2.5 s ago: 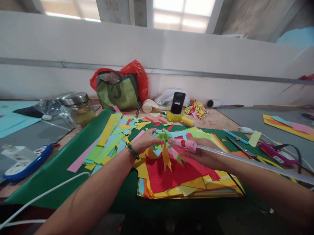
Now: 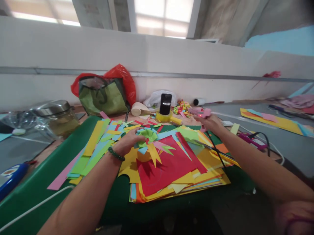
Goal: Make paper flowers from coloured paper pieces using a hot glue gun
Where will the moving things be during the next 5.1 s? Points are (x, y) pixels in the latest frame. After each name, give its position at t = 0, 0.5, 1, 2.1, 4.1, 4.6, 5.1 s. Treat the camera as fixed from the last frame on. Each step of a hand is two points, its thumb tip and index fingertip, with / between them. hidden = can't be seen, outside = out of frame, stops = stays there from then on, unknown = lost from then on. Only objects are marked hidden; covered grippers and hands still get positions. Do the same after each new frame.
pink hot glue gun: (200, 112) (198, 123) stops
multicoloured paper flower: (148, 138) (126, 124) (132, 138) (143, 134) (144, 132) stops
red paper strip: hidden hidden hidden (149, 126) hidden hidden (147, 134)
left hand: (149, 140)/(149, 133) (129, 128)/(129, 122) (129, 140)/(134, 130) (143, 137)/(143, 129) (147, 137)/(147, 126) stops
right hand: (193, 117)/(200, 125) (198, 132)/(207, 135) (145, 127)/(143, 125) (148, 129)/(149, 124) unknown

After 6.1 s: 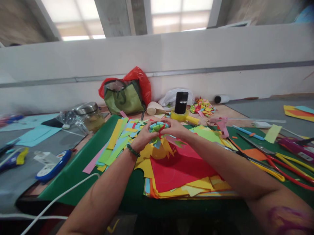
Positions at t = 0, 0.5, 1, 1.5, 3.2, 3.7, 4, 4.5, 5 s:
pink hot glue gun: (221, 123) (221, 123) (221, 123) (221, 123) (216, 123) (220, 124) (211, 127) (186, 137) (179, 139)

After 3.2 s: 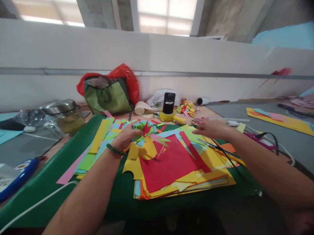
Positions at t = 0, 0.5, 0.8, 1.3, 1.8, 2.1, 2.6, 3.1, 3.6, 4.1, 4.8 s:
pink hot glue gun: (200, 122) (203, 123) (196, 126) (173, 137) (167, 138) (168, 138) (167, 141) (166, 139) (168, 138) (170, 135) (164, 138)
red paper strip: (146, 129) (147, 127) (147, 127) (149, 130) (150, 132) stops
right hand: (192, 131)/(204, 134) (200, 127)/(208, 130) unknown

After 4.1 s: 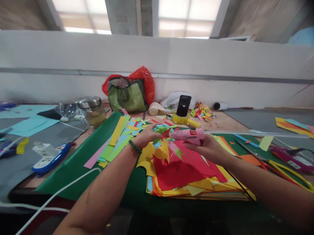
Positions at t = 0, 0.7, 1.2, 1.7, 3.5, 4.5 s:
pink hot glue gun: (190, 135) (183, 138) (209, 121) (216, 128) stops
multicoloured paper flower: (163, 132) (162, 131) (159, 127) (148, 117) (158, 125) (160, 126)
red paper strip: (165, 134) (165, 134) (161, 128) (149, 116) (161, 125) (163, 126)
left hand: (162, 137)/(165, 128) (162, 138)/(165, 126) (159, 132)/(160, 122) (150, 122)/(148, 117) (158, 131)/(158, 120) (159, 132)/(160, 120)
right hand: (183, 143)/(176, 137) (181, 143)/(174, 141) (197, 128)/(196, 129) (210, 130)/(218, 138) (166, 131)/(166, 133) (164, 131)/(167, 133)

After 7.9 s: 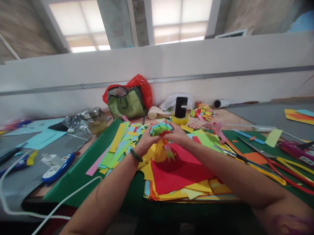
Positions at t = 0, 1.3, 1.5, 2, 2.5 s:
multicoloured paper flower: (161, 130) (160, 131) (143, 120) (133, 114) (153, 125)
orange paper strip: hidden (162, 137) (144, 124) (133, 123) (151, 133)
left hand: (162, 138)/(160, 126) (158, 137)/(158, 128) (144, 126)/(142, 121) (133, 121)/(132, 118) (147, 127)/(145, 121)
right hand: (164, 136)/(162, 127) (169, 121)/(169, 118) (180, 114)/(180, 109) (180, 116)/(180, 112) (159, 140)/(151, 127)

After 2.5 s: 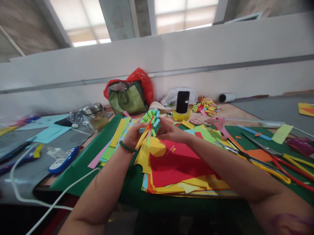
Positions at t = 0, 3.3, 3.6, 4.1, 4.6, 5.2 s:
multicoloured paper flower: (151, 121) (116, 107) (143, 128) (155, 145) stops
orange paper strip: (149, 128) (125, 112) (151, 131) hidden hidden hidden
light green paper strip: hidden hidden (159, 104) (170, 125) (165, 130) (179, 137)
left hand: (146, 123)/(144, 117) (122, 110)/(122, 109) (147, 130)/(149, 119) (163, 131)/(164, 129) (167, 132)/(167, 133) (174, 146)/(181, 148)
right hand: (157, 136)/(149, 122) (145, 119)/(146, 117) (160, 108)/(161, 110) (169, 136)/(170, 131) (173, 133)/(172, 133) (176, 141)/(176, 136)

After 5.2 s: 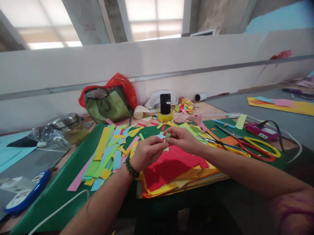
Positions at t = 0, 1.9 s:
light green paper strip: (167, 137) (175, 163)
left hand: (163, 147)/(169, 147) (166, 164)/(168, 170)

